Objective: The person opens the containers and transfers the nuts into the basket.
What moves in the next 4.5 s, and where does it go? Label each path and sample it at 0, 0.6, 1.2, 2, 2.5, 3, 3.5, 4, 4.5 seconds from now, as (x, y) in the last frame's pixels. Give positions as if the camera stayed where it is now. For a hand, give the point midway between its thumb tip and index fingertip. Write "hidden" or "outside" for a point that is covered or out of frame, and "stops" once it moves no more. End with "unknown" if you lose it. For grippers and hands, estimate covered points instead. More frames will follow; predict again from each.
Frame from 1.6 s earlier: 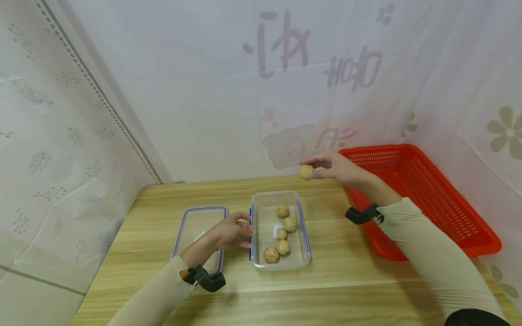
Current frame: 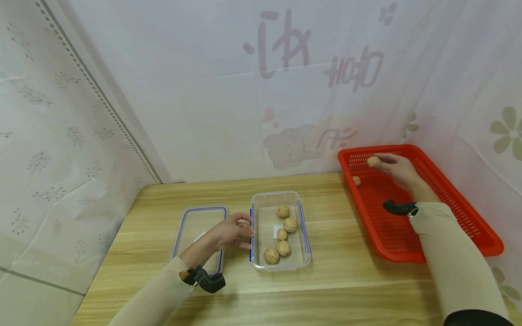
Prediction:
walnut: (374, 161) (372, 173) (368, 179) stops
right hand: (368, 159) (368, 171) (365, 177) (365, 178) (368, 173) (365, 170) (358, 168) (345, 168) (328, 175)

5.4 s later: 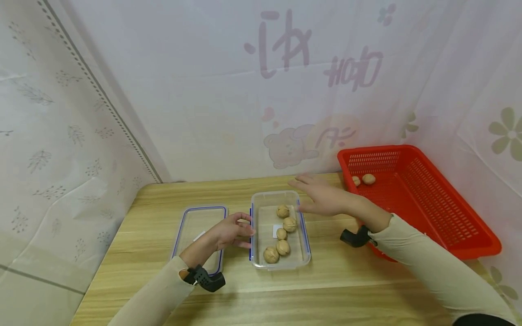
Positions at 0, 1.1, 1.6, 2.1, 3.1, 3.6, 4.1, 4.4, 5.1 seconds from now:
walnut: (271, 254) (271, 254) (271, 254) (271, 256) (270, 247) (267, 232) (269, 225) (271, 218) (289, 189)
right hand: (286, 196) (260, 231) (260, 247) (260, 257) (262, 249) (259, 232) (262, 225) (262, 218) (281, 188)

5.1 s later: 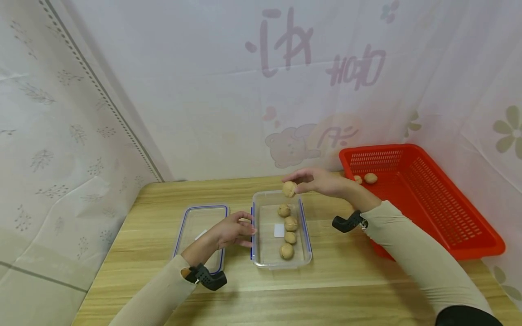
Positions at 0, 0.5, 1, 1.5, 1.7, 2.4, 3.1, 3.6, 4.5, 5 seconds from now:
walnut: (290, 188) (309, 175) (327, 166) (349, 155) (356, 152) (379, 153) (387, 166) (387, 175) stops
right hand: (282, 187) (301, 174) (321, 163) (343, 152) (353, 150) (375, 148) (386, 163) (383, 176) (382, 176) (388, 167)

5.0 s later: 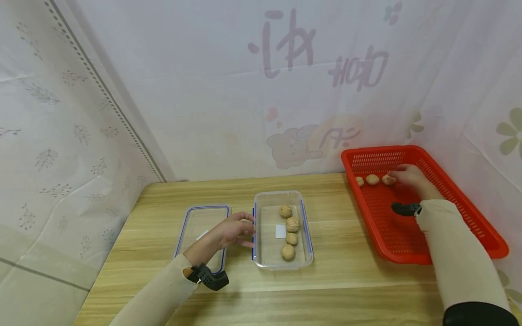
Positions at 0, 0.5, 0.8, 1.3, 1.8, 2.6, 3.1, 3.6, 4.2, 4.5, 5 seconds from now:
right hand: (391, 170) (383, 167) (378, 165) (366, 168) (350, 172) (323, 181) (305, 192) (290, 197) (277, 207) (272, 213) (271, 226)

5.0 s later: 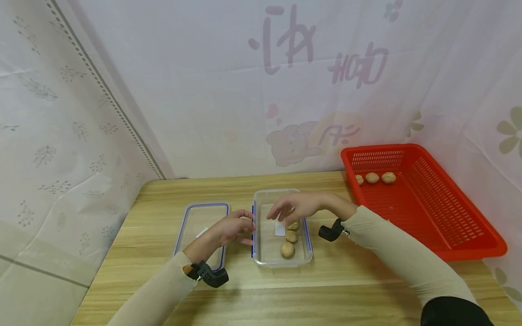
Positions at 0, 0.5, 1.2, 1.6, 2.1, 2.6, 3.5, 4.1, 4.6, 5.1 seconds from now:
walnut: (287, 250) (287, 250) (288, 253) (289, 254) (290, 255) (291, 254) (278, 241) (279, 231) (280, 221) (295, 207)
right hand: (270, 224) (274, 239) (282, 250) (282, 256) (283, 258) (283, 257) (271, 242) (270, 231) (271, 222) (286, 207)

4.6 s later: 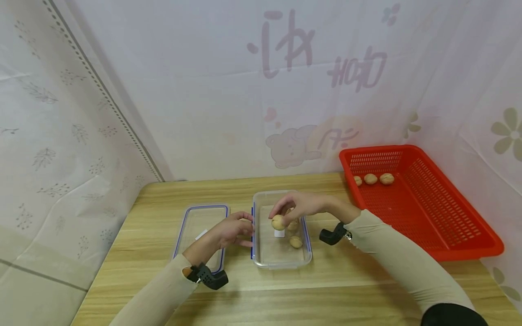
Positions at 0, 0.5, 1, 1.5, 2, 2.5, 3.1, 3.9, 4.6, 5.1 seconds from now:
walnut: (279, 222) (294, 208) (319, 193) (345, 182) (362, 177) (369, 176) (366, 183) (363, 190) stops
right hand: (270, 223) (285, 208) (311, 193) (340, 182) (358, 175) (365, 173) (361, 181) (355, 191) (355, 191) (361, 183)

